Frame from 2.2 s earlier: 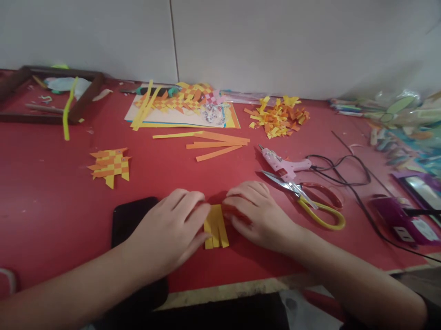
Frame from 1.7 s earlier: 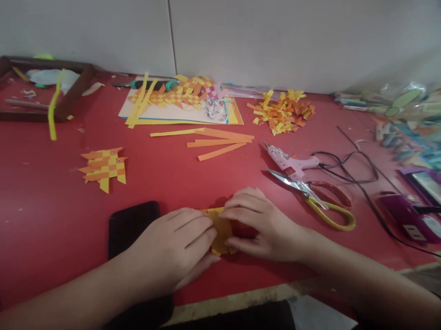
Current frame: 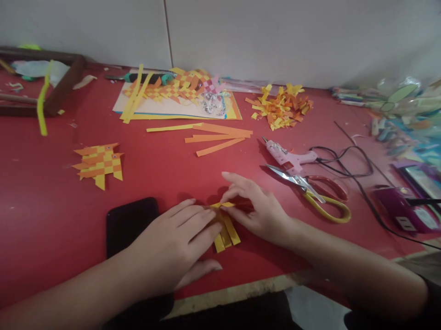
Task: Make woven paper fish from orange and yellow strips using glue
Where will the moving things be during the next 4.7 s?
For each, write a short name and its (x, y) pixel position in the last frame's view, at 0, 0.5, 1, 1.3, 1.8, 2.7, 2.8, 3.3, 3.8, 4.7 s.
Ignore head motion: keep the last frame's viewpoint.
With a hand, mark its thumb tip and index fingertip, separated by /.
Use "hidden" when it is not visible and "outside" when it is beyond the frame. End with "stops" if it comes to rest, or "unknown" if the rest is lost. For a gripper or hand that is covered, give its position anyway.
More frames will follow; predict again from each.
left hand: (220, 261)/(219, 228) (222, 265)/(219, 227) (222, 261)/(215, 229) (221, 254)/(215, 230) (222, 298)/(216, 241) (221, 275)/(223, 222) (220, 268)/(222, 219) (214, 240)/(198, 199) (225, 271)/(214, 222) (217, 245)/(204, 204)
right hand: (227, 203)/(221, 174) (226, 198)/(220, 171) (226, 205)/(220, 209) (228, 215)/(216, 211) (229, 214)/(218, 212) (229, 212)/(221, 213) (229, 212)/(221, 213) (229, 217)/(216, 214) (228, 220)/(212, 209) (228, 209)/(216, 181)

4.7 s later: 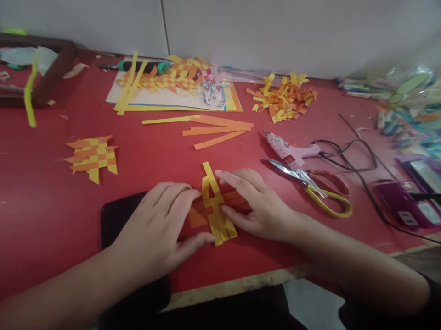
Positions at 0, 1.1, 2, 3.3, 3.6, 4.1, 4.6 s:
orange and yellow paper strip weave: (216, 209) (219, 211) (225, 215) (223, 210) (220, 206) (217, 204) (219, 210)
left hand: (214, 240)/(202, 198) (204, 204)/(209, 208) (213, 222)/(217, 226) (212, 209)/(216, 200) (215, 200)/(214, 187) (218, 204)/(218, 190) (214, 208)/(221, 203)
right hand: (227, 203)/(214, 174) (227, 203)/(224, 170) (250, 222)/(236, 232) (236, 203)/(238, 202) (222, 223)/(227, 202) (225, 212)/(225, 203) (232, 212)/(227, 211)

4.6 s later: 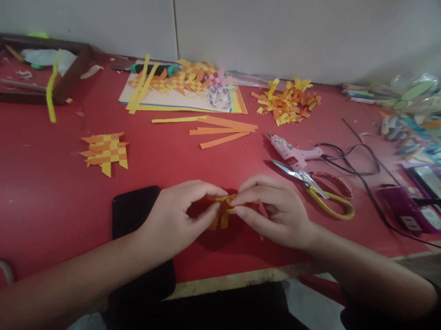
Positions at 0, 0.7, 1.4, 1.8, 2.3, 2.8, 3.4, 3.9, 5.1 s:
orange and yellow paper strip weave: (224, 204) (222, 210) (222, 216) (225, 217) (223, 198) (221, 197) (219, 193) (220, 188) (223, 188)
left hand: (219, 203)/(226, 198) (214, 199)/(220, 195) (221, 205)/(227, 207) (220, 206)/(225, 192) (212, 193)/(207, 163) (207, 196)/(216, 200) (203, 189)/(202, 185) (208, 201)/(211, 196) (216, 222)/(218, 200)
right hand: (237, 207)/(232, 206) (230, 212)/(238, 195) (231, 207)/(230, 210) (231, 207)/(231, 209) (223, 213)/(227, 202) (222, 214)/(223, 202) (235, 206)/(223, 209) (239, 194)/(223, 196) (243, 195)/(231, 192)

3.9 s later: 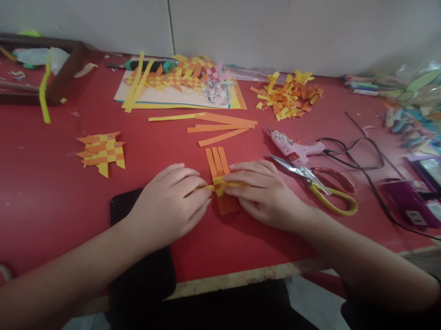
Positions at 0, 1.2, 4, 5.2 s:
pink hot glue gun: (291, 147) (291, 147) (267, 185) (273, 187)
left hand: (207, 199)/(210, 194) (216, 221)/(217, 199) (213, 219)/(215, 190) (215, 225)/(217, 192)
right hand: (239, 192)/(223, 194) (243, 193)/(231, 190) (272, 189)/(271, 193) (278, 191)/(285, 196)

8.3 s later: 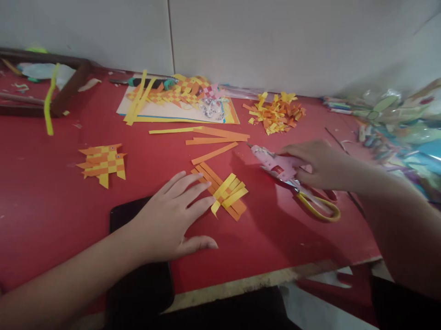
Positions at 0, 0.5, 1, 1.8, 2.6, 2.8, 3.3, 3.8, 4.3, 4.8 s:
orange and yellow paper strip weave: (222, 192) (223, 192) (217, 187) (218, 195) (217, 195) (217, 195) (220, 196) (220, 196) (218, 196) (218, 200)
pink hot glue gun: (279, 165) (280, 161) (282, 154) stops
left hand: (217, 245)/(213, 199) (209, 215)/(204, 216) (192, 216)/(204, 205) (212, 229)/(221, 218) (211, 235)/(237, 213) (214, 242)/(242, 219) (206, 222)/(220, 208) (220, 243)/(231, 220) (228, 247)/(231, 215) (225, 232)/(224, 215)
right hand: (294, 167)/(277, 159) (261, 156)/(249, 152) (230, 187)/(225, 187) (235, 200)/(227, 200) (234, 201)/(226, 199) (234, 201)/(226, 199) (234, 200)/(226, 200) (234, 205)/(228, 200) (232, 208)/(226, 205) (235, 221)/(224, 218)

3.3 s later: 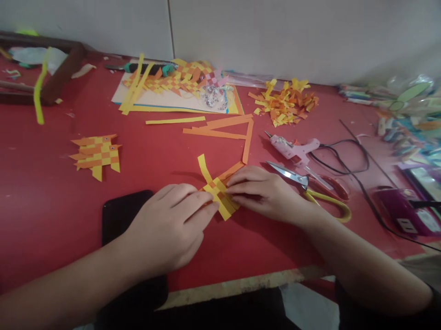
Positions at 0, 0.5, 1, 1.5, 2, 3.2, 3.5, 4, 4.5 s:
left hand: (203, 220)/(218, 205) (217, 242)/(230, 218) (226, 246)/(231, 213) (223, 231)/(222, 213) (232, 250)/(225, 218) (227, 261)/(227, 220) (226, 260)/(223, 221) (226, 259)/(221, 223) (226, 259)/(224, 220)
right hand: (234, 197)/(226, 197) (234, 202)/(227, 197) (232, 206)/(225, 201) (234, 219)/(223, 215) (238, 214)/(224, 211) (236, 198)/(242, 200) (238, 193)/(246, 203) (254, 203)/(228, 197) (241, 194)/(228, 192)

